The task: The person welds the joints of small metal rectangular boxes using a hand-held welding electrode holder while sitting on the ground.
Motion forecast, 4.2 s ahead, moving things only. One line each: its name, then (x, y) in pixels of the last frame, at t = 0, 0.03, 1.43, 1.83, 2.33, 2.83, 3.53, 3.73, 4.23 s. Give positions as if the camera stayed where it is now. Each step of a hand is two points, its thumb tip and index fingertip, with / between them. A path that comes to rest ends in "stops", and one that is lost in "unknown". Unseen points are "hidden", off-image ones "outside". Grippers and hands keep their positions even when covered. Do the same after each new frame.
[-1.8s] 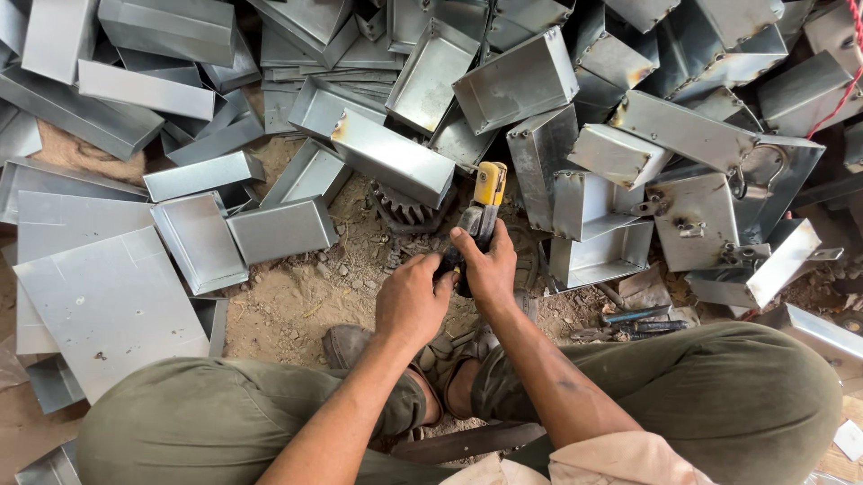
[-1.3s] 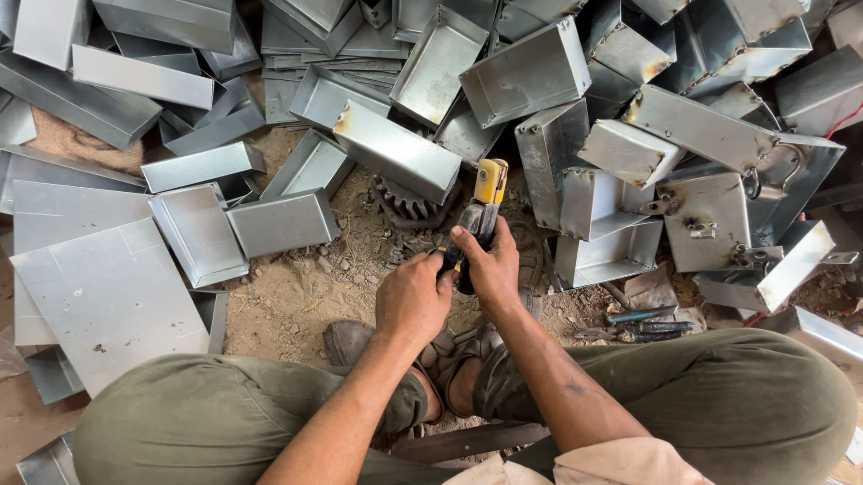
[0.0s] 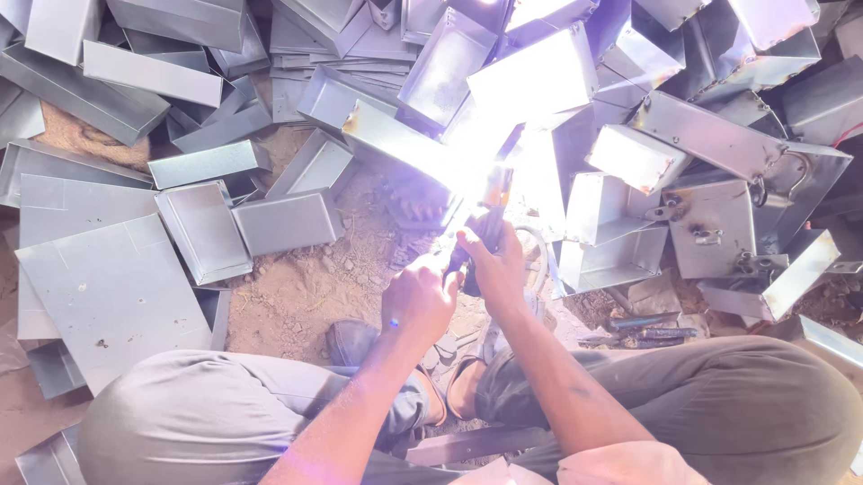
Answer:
left hand: (456, 275)/(446, 265) (456, 272)/(447, 262) (456, 277)/(448, 273) stops

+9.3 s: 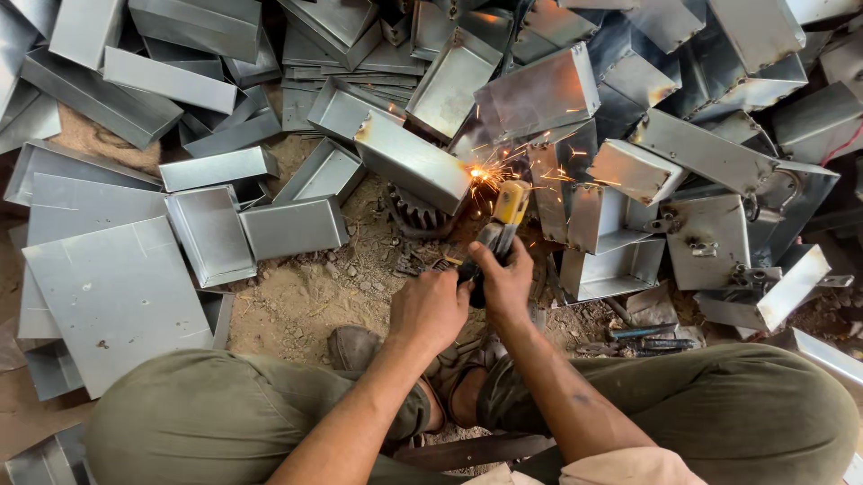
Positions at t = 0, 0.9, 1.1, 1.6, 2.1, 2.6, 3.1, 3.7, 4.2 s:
yellow and black welding electrode holder: (500, 232) (487, 235) (486, 235) (491, 248) (485, 249) (482, 255) (509, 241) (517, 235) (564, 223)
left hand: (466, 287)/(452, 291) (459, 296)/(445, 299) (461, 292)/(446, 295) (454, 305)/(445, 309) (443, 309)/(440, 311) (446, 309)/(444, 307) (467, 310)/(449, 312) (483, 289)/(458, 300) (484, 314)/(464, 308)
right hand: (475, 244)/(484, 240) (462, 249)/(472, 243) (462, 255)/(469, 245) (468, 260)/(477, 254) (459, 265)/(471, 258) (459, 272)/(471, 260) (484, 249)/(492, 245) (489, 261)/(504, 243) (537, 261)/(548, 233)

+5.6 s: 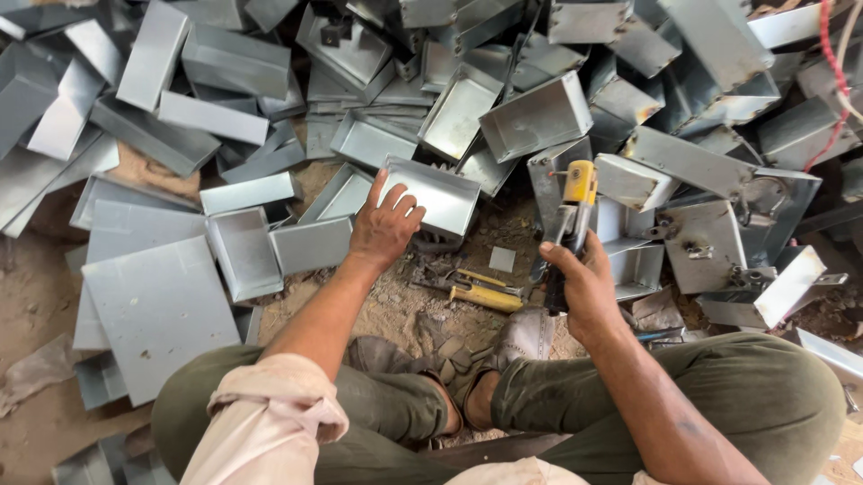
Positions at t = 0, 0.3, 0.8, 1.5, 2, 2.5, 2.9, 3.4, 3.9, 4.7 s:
yellow and black welding electrode holder: (572, 220) (557, 218) (626, 230) (656, 255) (538, 243) (520, 251) (539, 252) (568, 243) (538, 235) (517, 228)
rectangular metal box with scorched corners: (429, 197) (418, 207) (510, 201) (677, 137) stops
plain rectangular metal box: (311, 245) (311, 245) (311, 245) (311, 245) (311, 245) (321, 260) (353, 236) (445, 211) (441, 195) (434, 186)
left hand: (412, 219)/(416, 214) (409, 239)/(409, 233) (493, 231)/(487, 213) (361, 246)/(357, 224) (310, 276)/(314, 223) (321, 281)/(330, 231) (335, 263)/(341, 226) (431, 228)/(452, 195) (436, 226)/(479, 155) (495, 289)/(483, 291)
right hand: (545, 247)/(556, 232) (530, 252)/(552, 226) (566, 283)/(618, 235) (601, 298)/(643, 259) (510, 289)/(541, 242) (498, 300)/(526, 250) (514, 298)/(544, 251) (532, 282)/(559, 251) (510, 276)/(540, 239) (496, 247)/(513, 232)

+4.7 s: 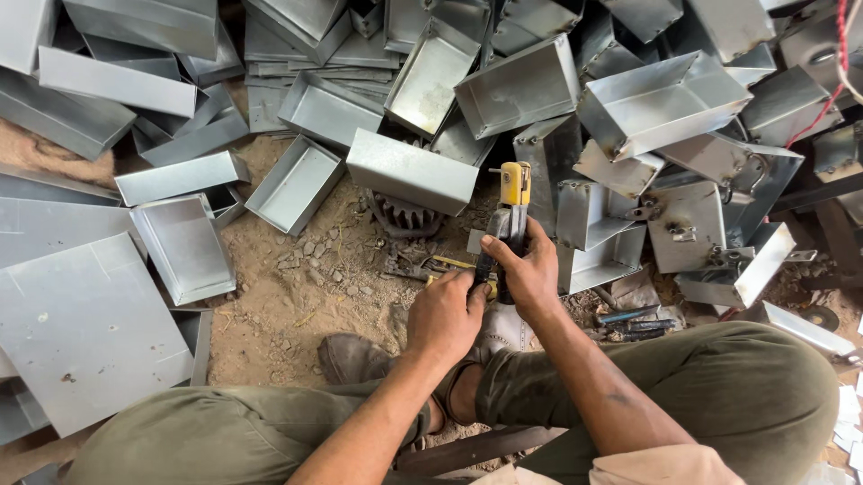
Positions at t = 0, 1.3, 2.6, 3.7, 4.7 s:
left hand: (487, 288)/(472, 288) (486, 284)/(471, 295) (485, 289)/(471, 299) (493, 305)/(478, 311) (491, 308)/(474, 309)
right hand: (486, 240)/(503, 221) (484, 245)/(499, 226) (483, 249)/(498, 228) (490, 260)/(503, 238) (483, 258)/(501, 232)

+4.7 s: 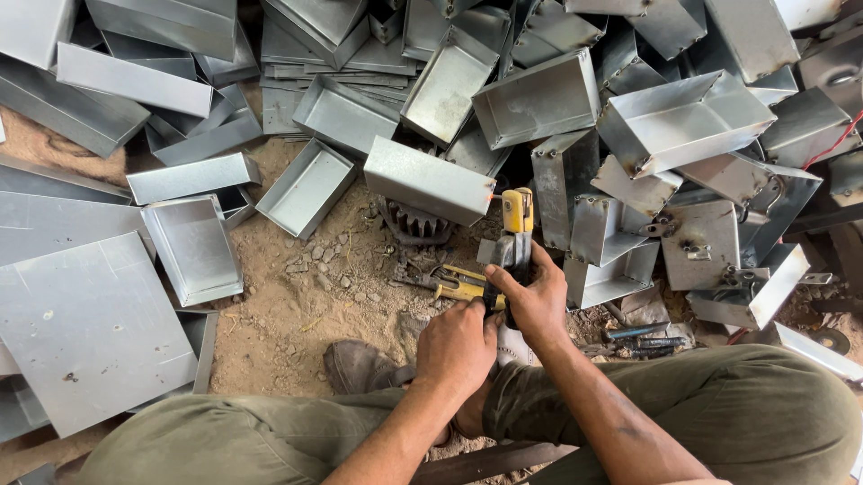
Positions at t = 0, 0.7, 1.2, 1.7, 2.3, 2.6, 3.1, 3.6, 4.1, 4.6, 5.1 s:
yellow and black welding electrode holder: (515, 244) (518, 241) (517, 244) (528, 242) (515, 242) (515, 244) (526, 250) (510, 255) (506, 257) (540, 229) (531, 227)
left hand: (497, 319)/(479, 319) (499, 319)/(481, 318) (501, 324)/(480, 322) (499, 324)/(481, 317) (498, 327)/(478, 320) (501, 326)/(479, 315) (502, 332)/(481, 326) (497, 343)/(474, 335) (491, 343)/(469, 331) (488, 319)/(464, 320) (428, 204)/(435, 135)
right hand: (490, 268)/(507, 241) (492, 265)/(510, 240) (491, 268)/(510, 245) (500, 264)/(519, 244) (490, 268)/(508, 247) (489, 271)/(505, 251) (500, 272)/(511, 256) (486, 280)/(499, 257) (481, 281)/(492, 265) (516, 250)/(523, 243) (507, 246)/(513, 237)

